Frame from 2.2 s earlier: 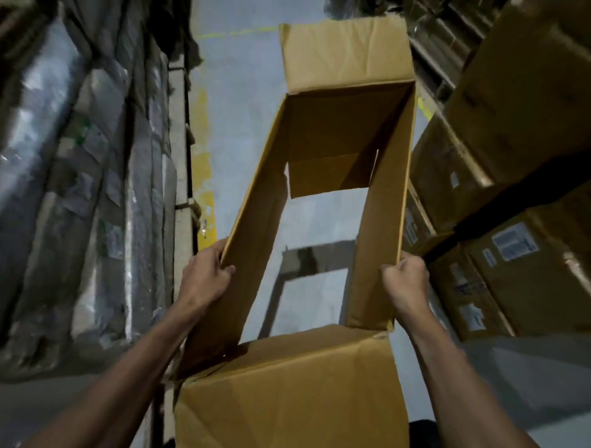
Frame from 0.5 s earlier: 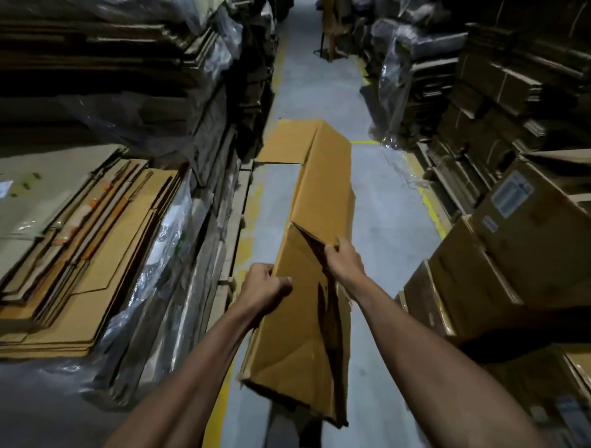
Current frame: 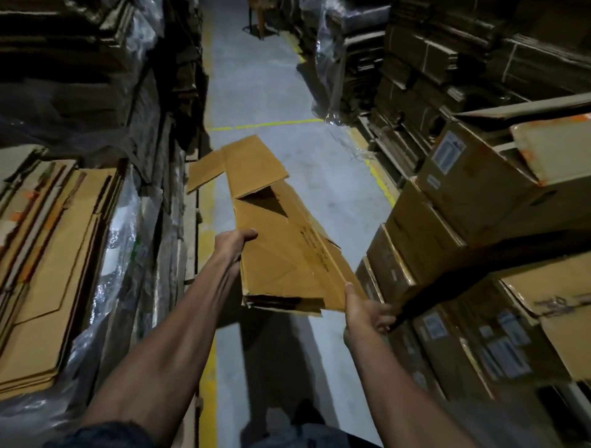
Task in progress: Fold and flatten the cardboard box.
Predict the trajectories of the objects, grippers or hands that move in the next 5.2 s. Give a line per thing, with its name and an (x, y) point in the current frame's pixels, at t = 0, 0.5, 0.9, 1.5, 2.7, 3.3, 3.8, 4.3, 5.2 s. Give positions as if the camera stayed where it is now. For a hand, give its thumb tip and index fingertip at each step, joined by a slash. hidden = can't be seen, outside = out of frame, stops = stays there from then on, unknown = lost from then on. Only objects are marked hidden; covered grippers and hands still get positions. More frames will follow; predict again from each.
brown boAt cardboard box: (277, 236) (262, 275) (269, 308) (315, 312) (334, 335) (302, 366) (314, 306) (291, 219) (5, 278)
left hand: (261, 233)/(255, 238) (249, 263)/(246, 265) (235, 276)/(234, 279) (239, 296)/(247, 302) (202, 406)/(230, 416) (255, 423)/(257, 434) (223, 338)/(218, 354) (154, 254)/(155, 272) (18, 405)/(34, 403)
right hand: (347, 283)/(384, 306) (355, 308)/(344, 318) (324, 319)/(326, 315) (347, 321)/(358, 310) (375, 320)/(374, 299) (346, 315)/(334, 298) (380, 295)/(380, 289) (361, 268)/(351, 272) (186, 268)/(192, 265)

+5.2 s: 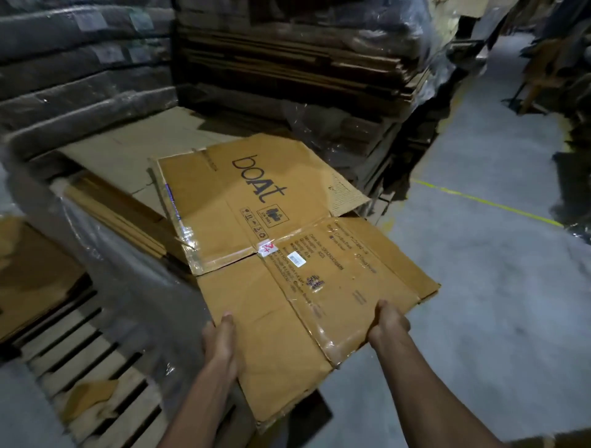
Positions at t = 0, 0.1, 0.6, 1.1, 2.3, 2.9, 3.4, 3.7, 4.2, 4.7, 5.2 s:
brown boAt cardboard box: (286, 240) (281, 237) (276, 237) (260, 195) (218, 142) (214, 140) (196, 145) (196, 145) hidden hidden hidden
left hand: (229, 316)/(233, 320) (218, 301)/(233, 304) (202, 236)/(202, 243) (183, 194)/(184, 202) (187, 192)/(170, 191) (191, 187)/(171, 188) (259, 212)/(249, 200) (321, 254)/(314, 257) outside unknown
right hand: (371, 306)/(376, 306) (371, 303)/(373, 303) (377, 296)/(380, 301) (370, 255)/(374, 261) (273, 177)/(288, 174) (262, 171)/(284, 166) (321, 209)/(336, 212) (388, 283)/(411, 291) outside unknown

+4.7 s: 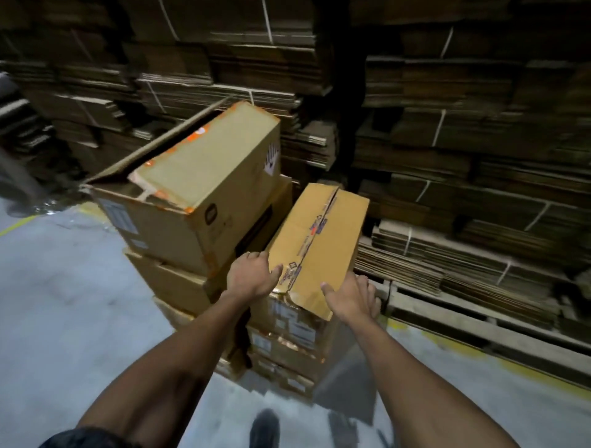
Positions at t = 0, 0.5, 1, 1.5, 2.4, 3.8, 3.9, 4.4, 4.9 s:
cardboard box with Flipkart tape: (314, 259) (309, 235) (310, 235) (314, 268) outside outside outside outside outside
left hand: (282, 262)/(265, 257) (298, 235)/(277, 224) (301, 240)/(290, 246) (299, 266)/(272, 269) outside/(181, 442) outside outside outside outside
right hand: (322, 280)/(343, 279) (326, 238)/(356, 241) (325, 241)/(352, 247) (333, 272)/(366, 278) outside/(334, 436) outside outside outside outside

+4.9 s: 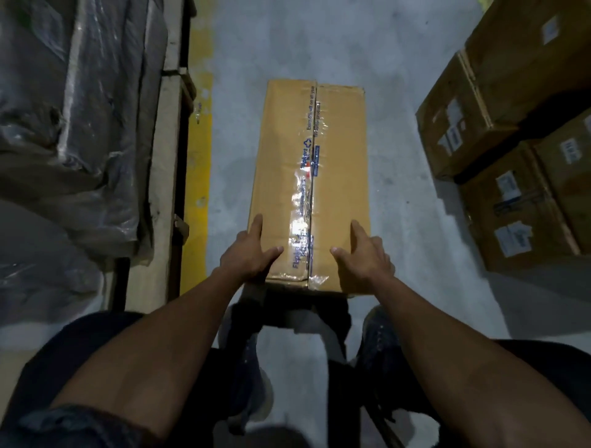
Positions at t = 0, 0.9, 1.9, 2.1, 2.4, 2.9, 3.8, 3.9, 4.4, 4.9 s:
cardboard box with Flipkart tape: (310, 189) (311, 191) (346, 250) (368, 223) (377, 209) (378, 181) (329, 256) (326, 243) (326, 200) (313, 216)
left hand: (282, 246)/(256, 213) (286, 278)/(255, 226) (300, 193)/(252, 92) (280, 328)/(276, 171) (283, 291)/(273, 162) (297, 249)/(270, 136) (286, 129)/(220, 100) (284, 164)/(244, 154) (282, 225)/(256, 226) (277, 213)/(254, 214)
right hand: (332, 245)/(355, 220) (338, 283)/(362, 237) (469, 109)/(489, 87) (487, 95)/(518, 58) (423, 203)/(457, 136) (404, 269)/(463, 192) (407, 154)/(478, 132) (406, 191)/(420, 188) (355, 237)/(370, 236) (341, 226)/(369, 211)

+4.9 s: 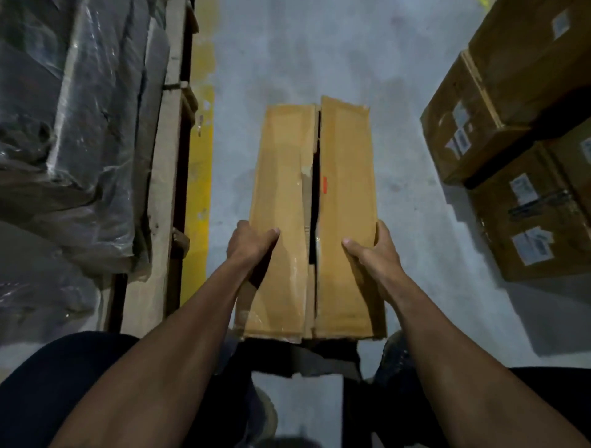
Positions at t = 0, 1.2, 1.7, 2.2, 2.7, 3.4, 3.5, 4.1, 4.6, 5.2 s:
cardboard box with Flipkart tape: (314, 226) (309, 221) (303, 223) (310, 226) (305, 227) (318, 229) (316, 229) (314, 201) (313, 201) (308, 223)
left hand: (276, 224)/(252, 226) (290, 225)/(266, 218) (253, 248)/(233, 228) (251, 246)/(246, 254) (251, 245)/(244, 253) (250, 247)/(240, 254) (250, 246)/(240, 254) (256, 209)/(244, 205) (307, 237)/(298, 231) (313, 332)/(299, 298)
right hand: (343, 237)/(373, 220) (349, 241)/(379, 231) (349, 241)/(376, 233) (347, 243)/(375, 228) (310, 233)/(319, 219) (395, 230)/(430, 219) (375, 229)/(421, 225) (370, 217)/(379, 222) (368, 228)/(385, 220) (363, 259)/(386, 238)

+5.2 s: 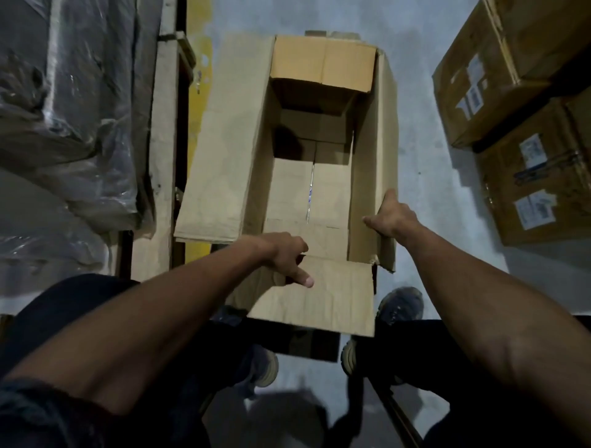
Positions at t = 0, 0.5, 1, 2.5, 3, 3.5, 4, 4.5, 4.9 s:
cardboard box with Flipkart tape: (309, 180) (305, 179) (304, 201) (308, 149) (308, 158) (309, 162) (305, 181) (309, 185) (310, 178)
left hand: (312, 284)/(299, 254) (303, 289)/(288, 274) (318, 293)/(295, 279) (330, 74)/(330, 45) (330, 64)/(328, 62) (274, 115)/(266, 88) (248, 192)/(228, 165) (251, 194)/(241, 183) (246, 184)/(236, 177)
right hand: (363, 218)/(387, 198) (364, 231)/(378, 208) (366, 246)/(384, 228) (360, 150)/(378, 134) (360, 149)/(379, 132) (364, 149)/(388, 133) (361, 203)/(384, 200) (364, 202)/(371, 201) (378, 192)/(384, 188)

